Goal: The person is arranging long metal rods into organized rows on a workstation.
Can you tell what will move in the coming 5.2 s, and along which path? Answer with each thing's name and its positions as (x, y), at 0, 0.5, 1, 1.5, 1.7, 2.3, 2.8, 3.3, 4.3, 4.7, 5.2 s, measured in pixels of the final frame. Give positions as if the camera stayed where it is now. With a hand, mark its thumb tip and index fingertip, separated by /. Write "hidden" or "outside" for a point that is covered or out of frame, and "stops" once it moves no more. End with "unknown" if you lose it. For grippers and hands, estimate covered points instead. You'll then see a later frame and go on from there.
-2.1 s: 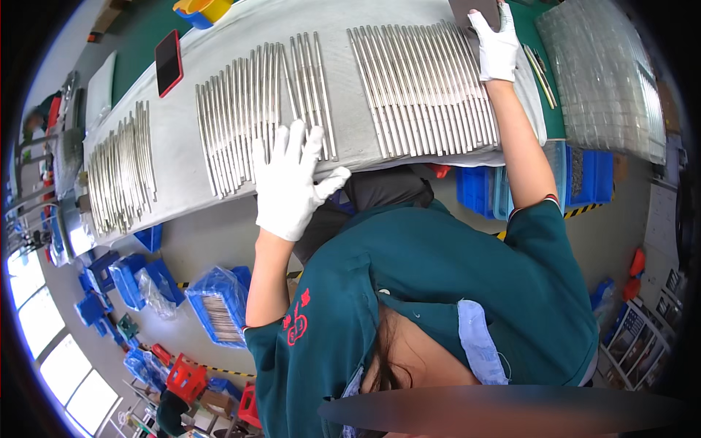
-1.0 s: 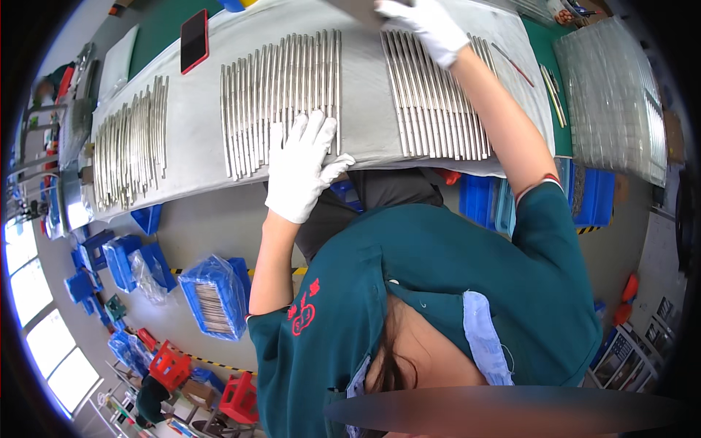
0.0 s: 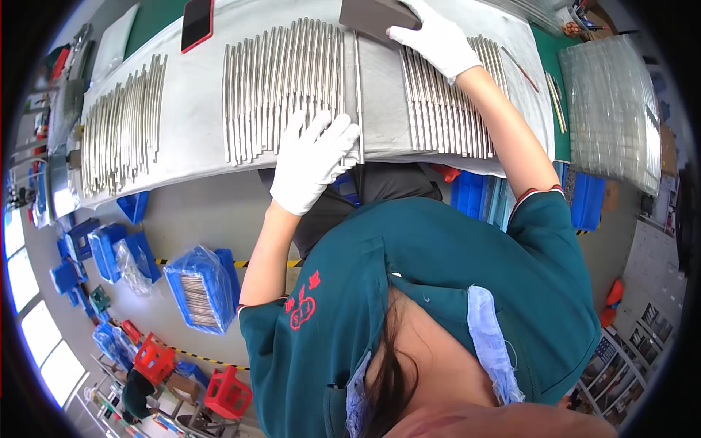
dark grey sanding block: (376, 18) (348, 62) (373, 59) (405, 53) (374, 62) (397, 60) (391, 54) (346, 64) (528, 38) (525, 45) hidden
left hand: (345, 156)/(353, 127) (377, 169)/(365, 139) (386, 170)/(375, 144) (385, 170)/(374, 138) (383, 171)/(378, 143) (399, 165)/(380, 140) (391, 163)/(373, 136) (390, 163)/(370, 136) (379, 161)/(356, 106) (400, 172)/(391, 109) (406, 181)/(412, 124)
right hand: (392, 30)/outside (375, 72)/(349, 39) (398, 73)/(376, 40) (434, 70)/(414, 30) (405, 77)/(381, 39) (421, 77)/(401, 42) (419, 69)/(401, 28) (378, 81)/(358, 48) (523, 43)/(549, 35) (518, 37)/(543, 30) (534, 39)/(553, 38)

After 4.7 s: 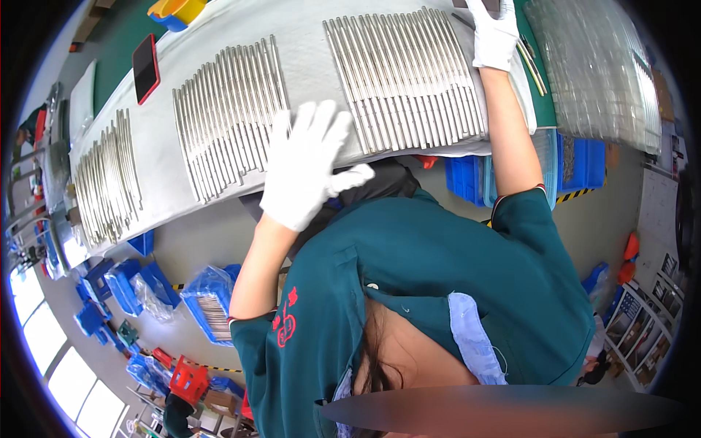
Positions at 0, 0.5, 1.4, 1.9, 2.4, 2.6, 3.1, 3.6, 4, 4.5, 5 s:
batch of long metal rods: (405, 81) (402, 81) (402, 81) (405, 79) (400, 84) (397, 81) (387, 83) (402, 81) (381, 81) (400, 78) (374, 82)
left hand: (364, 173)/(341, 112) (374, 180)/(367, 121) (369, 186)/(355, 123) (421, 166)/(431, 103) (378, 177)/(377, 114) (404, 172)/(407, 108) (387, 175)/(378, 110) (440, 168)/(454, 109) (395, 183)/(400, 116) (436, 178)/(440, 109) (465, 168)/(472, 101)

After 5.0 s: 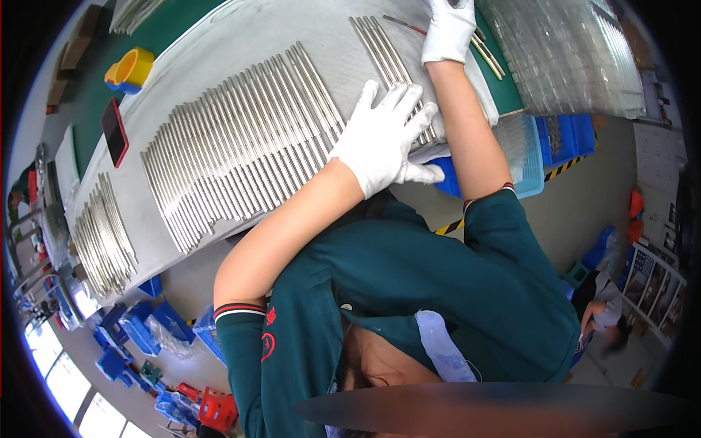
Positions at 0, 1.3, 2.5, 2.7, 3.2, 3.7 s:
dark grey sanding block: hidden hidden (272, 29) (274, 33) (356, 38) (362, 63)
batch of long metal rods: (318, 109) (298, 119) stops
left hand: (432, 175)/(428, 104) (406, 182)/(408, 124) (400, 162)/(377, 117) (387, 168)/(378, 123) (389, 168)/(383, 129) (385, 167)/(383, 133)
right hand: outside outside (296, 26)/outside (296, 30)/(286, 0) (383, 45)/(367, 3) (388, 68)/(357, 41)

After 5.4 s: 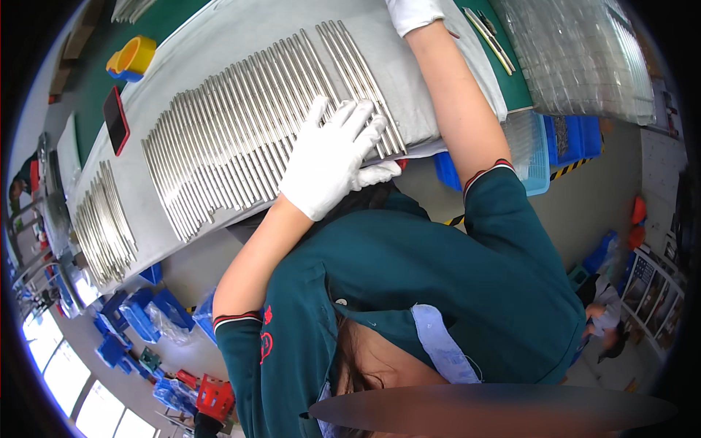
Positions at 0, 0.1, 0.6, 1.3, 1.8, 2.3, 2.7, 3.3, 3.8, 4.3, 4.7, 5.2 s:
batch of long metal rods: (318, 107) (324, 104) (317, 106) (305, 111) (334, 97) (318, 105) (340, 92) (336, 96) (336, 96) stops
left hand: (392, 169)/(373, 117) (410, 171)/(401, 111) (387, 185)/(371, 119) (354, 184)/(331, 121) (390, 180)/(381, 115) (363, 195)/(343, 130) (395, 192)/(389, 127) (352, 187)/(326, 124) (353, 194)/(327, 132) (368, 196)/(350, 133) (305, 196)/(262, 150) (345, 198)/(310, 137)

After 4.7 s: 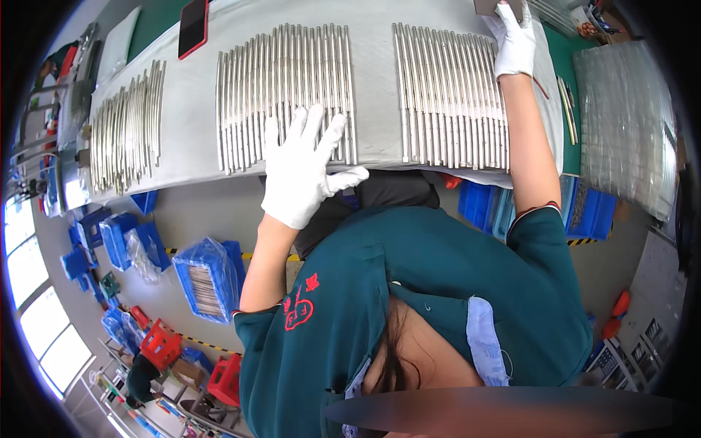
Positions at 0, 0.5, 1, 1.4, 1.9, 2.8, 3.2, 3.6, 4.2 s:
dark grey sanding block: (496, 7) (498, 7) (498, 6) outside outside outside outside outside outside
batch of long metal rods: (280, 96) (278, 96) (282, 96) (280, 96) (279, 98) (279, 93) (292, 94) (301, 88) (314, 82)
left hand: (368, 176)/(345, 116) (405, 192)/(396, 124) (368, 183)/(347, 122) (396, 182)/(377, 118) (331, 160)/(296, 113) (306, 138)/(271, 100) (360, 150)/(326, 100) (259, 98)/(232, 87) (283, 88)/(262, 77)

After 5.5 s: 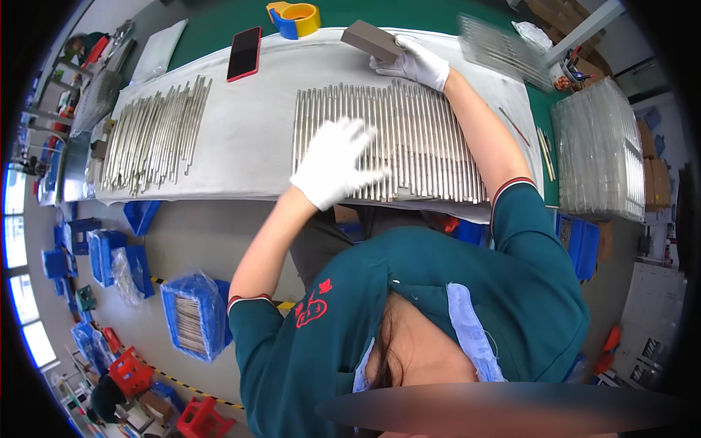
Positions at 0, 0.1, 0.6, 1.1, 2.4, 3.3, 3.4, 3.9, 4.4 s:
dark grey sanding block: (371, 42) (371, 47) (407, 54) (446, 58) (456, 113) (455, 127) (434, 126) (502, 105) (515, 97)
left hand: (384, 172)/(369, 129) (409, 209)/(409, 161) (417, 210)/(417, 163) (320, 212)/(291, 173) (432, 206)/(436, 178) (442, 205)/(437, 190) (443, 206)/(439, 188) (439, 214)/(437, 179) (438, 208)/(439, 177)
right hand: (392, 35)/(371, 42) (395, 38)/(371, 45) (426, 47)/(405, 49) (465, 56)/(446, 59) (464, 131)/(470, 95) (466, 138)/(453, 110) (455, 140)/(442, 110) (504, 120)/(518, 96) (509, 110)/(532, 100)

